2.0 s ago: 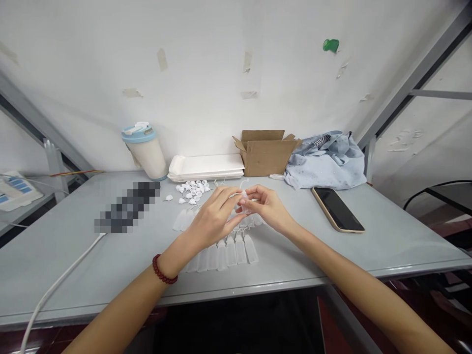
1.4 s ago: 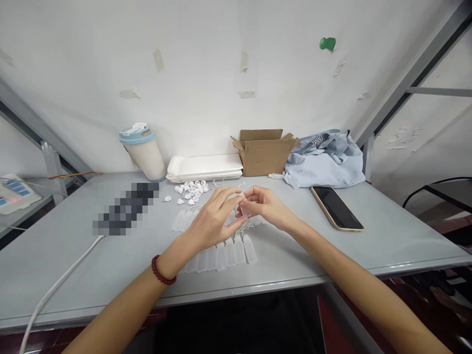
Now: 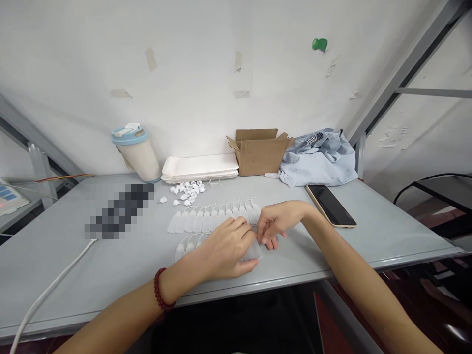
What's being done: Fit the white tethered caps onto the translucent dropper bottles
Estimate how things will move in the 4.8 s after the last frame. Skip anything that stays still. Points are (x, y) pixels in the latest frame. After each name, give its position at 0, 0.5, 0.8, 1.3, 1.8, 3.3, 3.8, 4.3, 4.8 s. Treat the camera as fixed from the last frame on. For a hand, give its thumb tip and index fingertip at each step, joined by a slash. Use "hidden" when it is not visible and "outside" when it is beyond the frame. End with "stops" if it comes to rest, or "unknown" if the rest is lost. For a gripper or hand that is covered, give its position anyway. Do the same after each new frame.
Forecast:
translucent dropper bottle: hidden hidden hidden (281, 176) (282, 177) (238, 202) (240, 200) (240, 207) (264, 250)
white tethered cap: hidden hidden hidden (214, 181) (209, 189) (231, 196) (238, 192) (239, 198) (264, 233)
left hand: (257, 260)/(252, 246) (221, 204)/(226, 202) (201, 190)/(214, 188) (210, 186)/(214, 190) (212, 187)/(215, 188) (231, 196)/(232, 196) (236, 206)/(243, 192) (246, 217)/(244, 202) (270, 268)/(269, 243)
right hand: (261, 246)/(262, 250) (273, 179)/(272, 180) (280, 180)/(274, 169) (283, 182)/(277, 175) (283, 188)/(282, 183) (234, 207)/(232, 195) (237, 198)/(242, 192) (238, 201)/(245, 200) (268, 221)/(269, 230)

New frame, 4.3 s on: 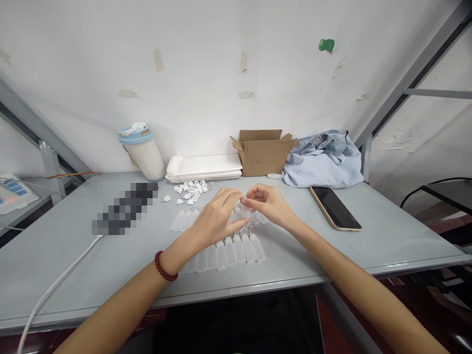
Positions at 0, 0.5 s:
translucent dropper bottle: (243, 207) (267, 251)
white tethered cap: (243, 199) (267, 234)
left hand: (249, 217)/(248, 202) (273, 269)/(272, 244)
right hand: (241, 202)/(248, 200) (271, 222)/(272, 231)

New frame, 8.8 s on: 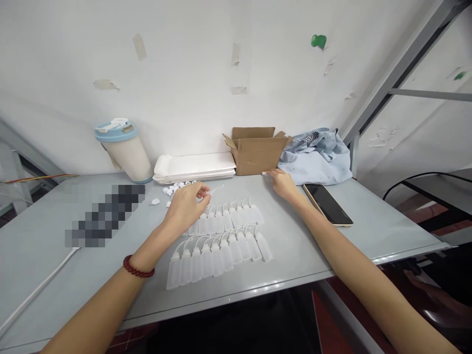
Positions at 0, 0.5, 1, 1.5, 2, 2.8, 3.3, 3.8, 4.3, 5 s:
translucent dropper bottle: (266, 174) (269, 182) (254, 184) (252, 191) (248, 198) (256, 177) (252, 182) (251, 183) (253, 181) (236, 203)
white tethered cap: (206, 194) (206, 194) (208, 196) (209, 198) (210, 197) (215, 196) (228, 203) (228, 204) (225, 202) (226, 199)
left hand: (208, 195)/(210, 194) (209, 196)/(208, 198) (210, 197)/(209, 199) (210, 198)/(210, 200) (211, 198)/(211, 201) (216, 200)/(217, 196) (230, 202)/(233, 203) (230, 203)/(234, 205) (226, 201)/(228, 201) (229, 198)/(229, 195)
right hand: (275, 181)/(265, 174) (271, 185)/(266, 181) (252, 189)/(254, 195) (251, 198)/(251, 202) (247, 205)/(253, 210) (254, 180)/(250, 187) (250, 184)/(245, 192) (250, 184)/(244, 193) (249, 186)/(245, 197) (235, 209)/(242, 222)

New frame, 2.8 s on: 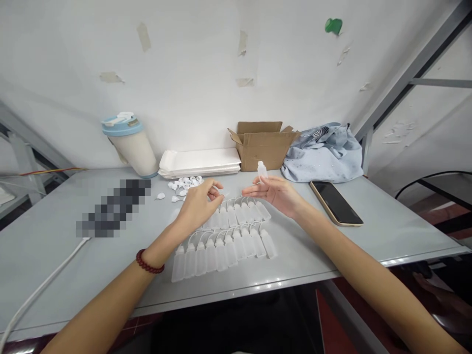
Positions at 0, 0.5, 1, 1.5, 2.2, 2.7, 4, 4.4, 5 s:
translucent dropper bottle: (263, 172) (258, 178) (257, 178) (259, 176) (241, 199) (242, 198) (244, 196) (245, 199) (257, 192)
white tethered cap: (220, 192) (233, 199) (233, 200) (230, 198) (231, 195) (235, 192) (238, 194) (239, 197) (252, 183)
left hand: (221, 196)/(222, 191) (236, 197)/(238, 199) (235, 198)/(239, 200) (231, 196)/(233, 197) (234, 194)/(234, 191) (236, 196)/(240, 191) (238, 194)/(241, 198) (241, 197)/(242, 204) (166, 188)/(169, 185)
right hand: (260, 176)/(256, 183) (256, 179)/(250, 188) (256, 180)/(250, 189) (255, 182)/(251, 192) (241, 205)/(247, 218) (241, 201)/(242, 215) (243, 200)/(240, 191) (240, 206)/(239, 192) (253, 183)/(251, 187)

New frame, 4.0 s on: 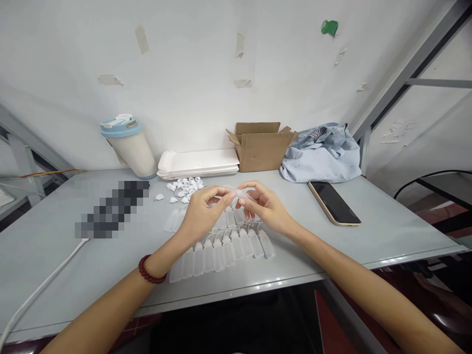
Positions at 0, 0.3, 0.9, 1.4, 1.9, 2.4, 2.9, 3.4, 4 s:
translucent dropper bottle: (242, 197) (243, 200) (254, 192) (252, 196) (247, 198) (233, 196) (232, 189) (228, 132) (223, 147)
white tethered cap: (235, 195) (236, 198) (249, 183) (246, 188) (243, 192) (224, 195) (222, 189) (223, 126) (218, 145)
left hand: (235, 194)/(238, 199) (238, 197)/(240, 204) (165, 189)/(168, 186) (168, 199)/(166, 198) (178, 193)/(177, 189) (224, 195)/(226, 195) (222, 188)/(224, 194) (225, 127)/(233, 128) (219, 149)/(228, 161)
right hand: (241, 201)/(238, 192) (238, 206)/(237, 193) (250, 184)/(249, 188) (245, 189)/(246, 192) (241, 196)/(243, 195) (226, 199)/(227, 197) (220, 193)/(224, 189) (225, 113)/(231, 128) (216, 139)/(219, 149)

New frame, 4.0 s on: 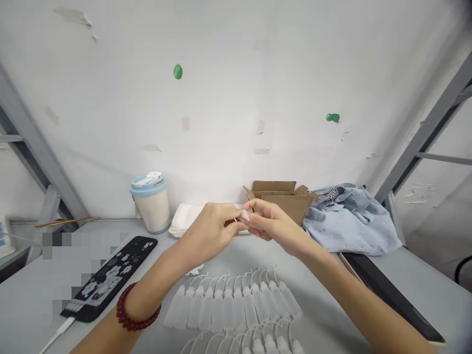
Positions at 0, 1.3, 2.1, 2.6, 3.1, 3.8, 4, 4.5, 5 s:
translucent dropper bottle: (249, 218) (302, 275) (317, 274) outside outside outside outside outside (277, 333)
white tethered cap: (244, 215) (296, 270) (310, 268) outside outside outside outside outside (276, 320)
right hand: (244, 213)/(243, 218) (304, 283)/(294, 276) (314, 280)/(308, 276) outside outside outside outside (288, 353)/outside (277, 313)/(298, 349)

